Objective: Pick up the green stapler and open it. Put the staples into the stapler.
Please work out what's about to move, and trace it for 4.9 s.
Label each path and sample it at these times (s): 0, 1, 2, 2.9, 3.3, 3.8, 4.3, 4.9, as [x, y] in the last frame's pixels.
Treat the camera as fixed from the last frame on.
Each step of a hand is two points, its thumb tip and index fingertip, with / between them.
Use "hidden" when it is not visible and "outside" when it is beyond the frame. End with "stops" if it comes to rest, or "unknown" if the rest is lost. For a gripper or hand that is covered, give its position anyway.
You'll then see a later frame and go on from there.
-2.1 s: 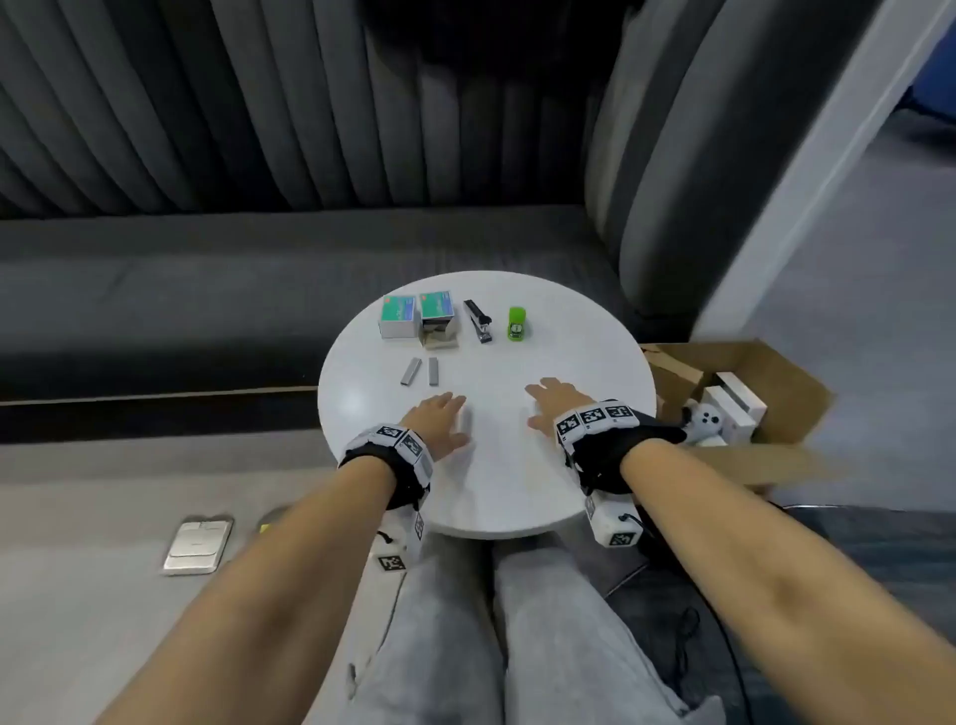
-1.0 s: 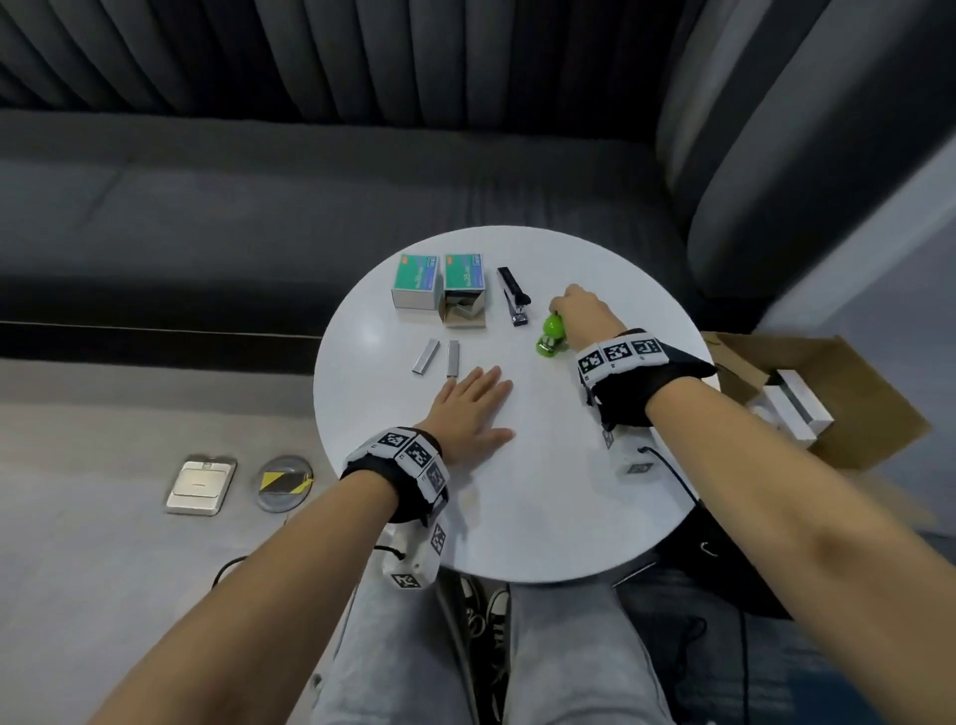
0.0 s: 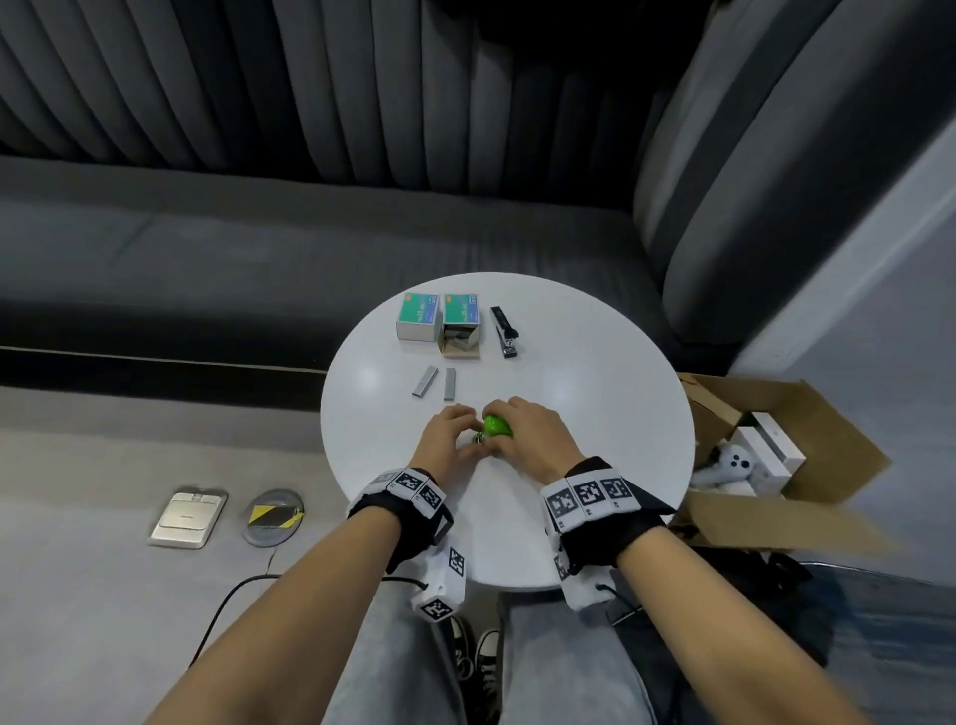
green stapler: [494, 428] [528, 439] [517, 438] [515, 439] [514, 441] [513, 444] [513, 444] [521, 436]
strip of staples: [450, 384] [450, 384] [447, 375] [460, 398] [457, 392] [502, 416] [510, 425] [558, 427]
left hand: [494, 449]/[485, 437] [492, 446]/[492, 429] [454, 372]/[449, 367] [436, 400]/[441, 391] [442, 392]/[442, 388] [486, 418]/[489, 412] [497, 419]/[501, 414] [496, 441]/[497, 415]
right hand: [484, 441]/[484, 415] [552, 450]/[554, 432] [529, 463]/[535, 423] [528, 466]/[533, 430] [529, 469]/[532, 431] [514, 419]/[508, 402] [518, 435]/[516, 426] [553, 429]/[557, 411]

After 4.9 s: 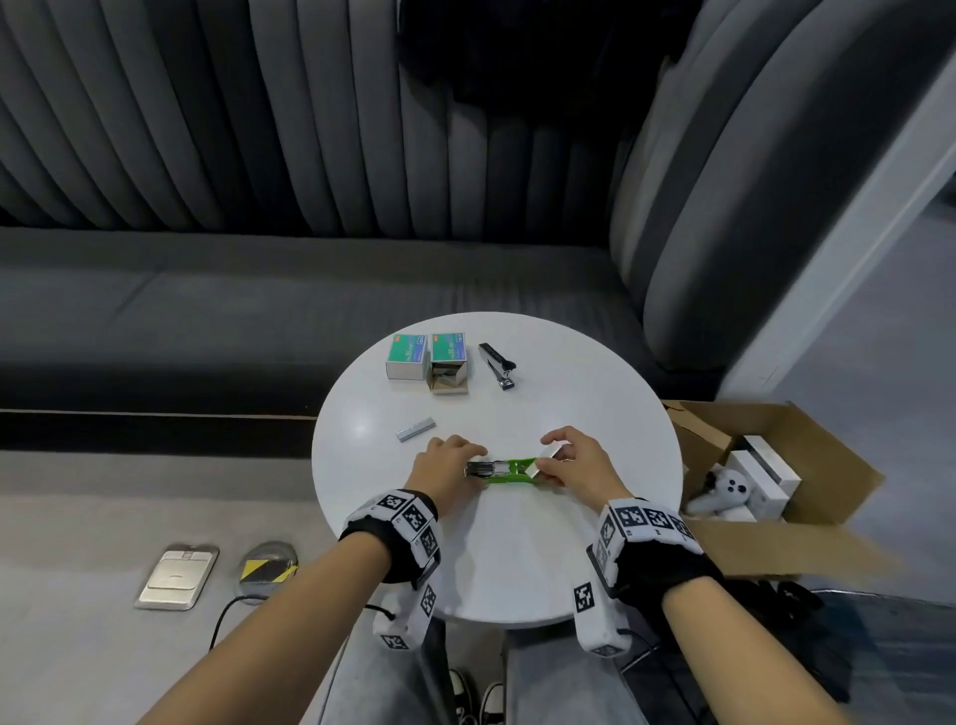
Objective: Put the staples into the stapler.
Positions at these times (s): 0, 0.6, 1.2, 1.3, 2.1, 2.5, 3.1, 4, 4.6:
green stapler: [508, 471] [495, 456] [482, 469] [481, 470] [470, 480] stops
strip of staples: [544, 459] [532, 470] [528, 474] [529, 473] [493, 464] [501, 454] [501, 450] [487, 464] [486, 464]
left hand: [484, 476]/[484, 450] [463, 453]/[485, 436] [467, 463]/[471, 449] [469, 470]/[469, 448] [461, 486]/[459, 474] [464, 485]/[474, 466] [466, 481]/[474, 467] [466, 482]/[459, 466] [465, 482]/[460, 470]
right hand: [538, 461]/[541, 443] [539, 477]/[538, 462] [534, 484]/[535, 465] [538, 479]/[537, 463] [507, 467]/[500, 458] [515, 459]/[508, 447] [515, 449]/[512, 444] [502, 464]/[496, 457] [503, 459]/[497, 456]

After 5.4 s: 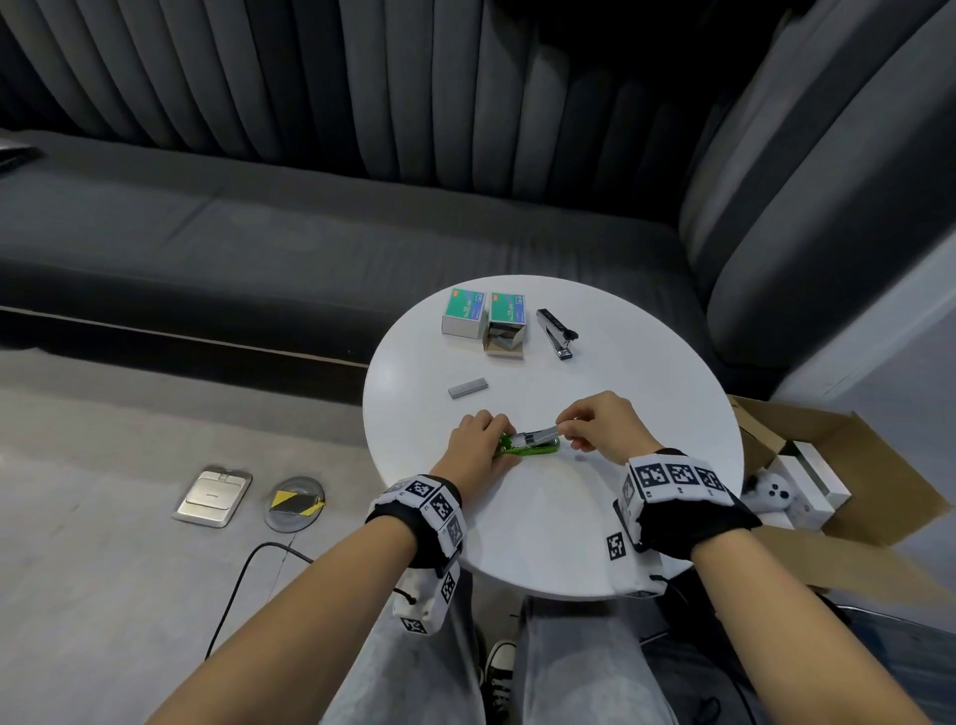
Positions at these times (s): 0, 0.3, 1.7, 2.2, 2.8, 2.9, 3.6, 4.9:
left hand: [517, 450]/[512, 433] [517, 449]/[512, 434] [525, 451]/[536, 426] [528, 449]/[540, 435] [530, 450]/[539, 437] [531, 450]/[539, 436] [530, 448]/[541, 437] [523, 453]/[519, 432]

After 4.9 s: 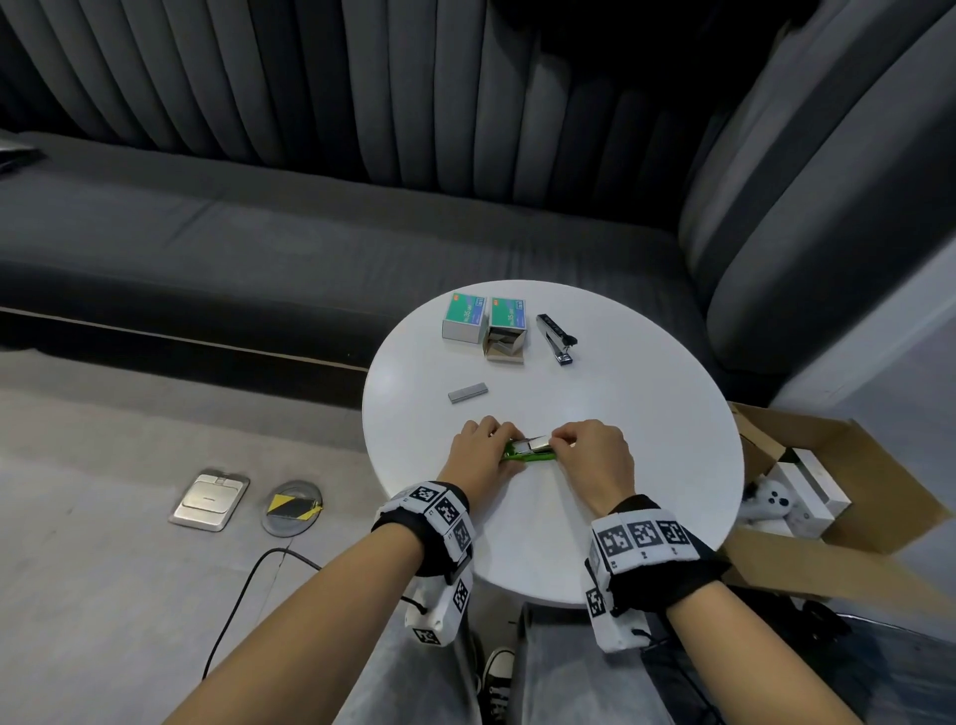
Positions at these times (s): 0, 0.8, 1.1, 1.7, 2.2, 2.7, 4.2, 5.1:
strip of staples: [539, 442] [538, 445] [545, 436] [583, 447] [575, 431] [538, 442] stops
right hand: [558, 432]/[550, 433] [543, 439]/[546, 441] [550, 427]/[551, 432] [585, 448]/[584, 439] [564, 430]/[564, 426] [546, 438]/[534, 430] [550, 437]/[540, 431] [548, 442]/[538, 441]

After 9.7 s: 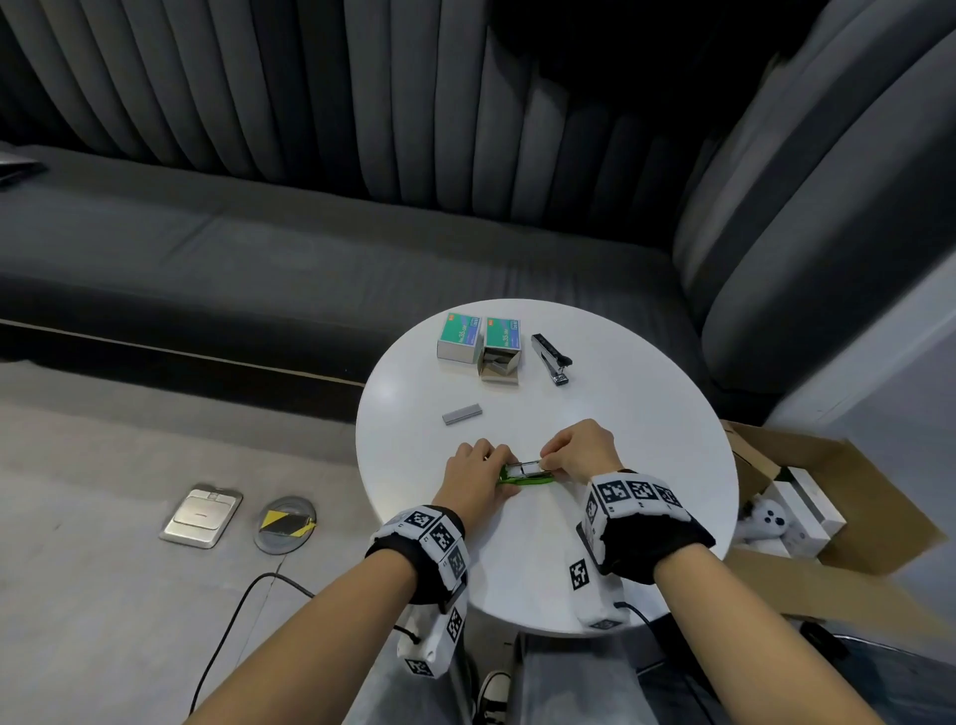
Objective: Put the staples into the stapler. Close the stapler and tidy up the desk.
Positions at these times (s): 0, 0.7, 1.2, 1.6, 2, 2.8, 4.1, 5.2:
green stapler: [524, 477] [523, 474] [520, 474] [519, 474] [521, 473] [520, 474] [538, 458] [542, 472]
strip of staples: [532, 466] [531, 464] [529, 465] [528, 466] [528, 465] [527, 466] [549, 452] hidden
left hand: [516, 479]/[511, 458] [518, 476]/[508, 456] [519, 475]/[509, 456] [519, 475]/[507, 455] [521, 473]/[508, 455] [518, 472]/[509, 455] [538, 475]/[529, 448] [521, 436]/[523, 432]
right hand: [543, 467]/[542, 458] [550, 454]/[547, 456] [551, 456]/[548, 459] [550, 458]/[549, 459] [549, 458]/[553, 461] [558, 458]/[553, 456] [549, 458]/[553, 436] [527, 448]/[530, 470]

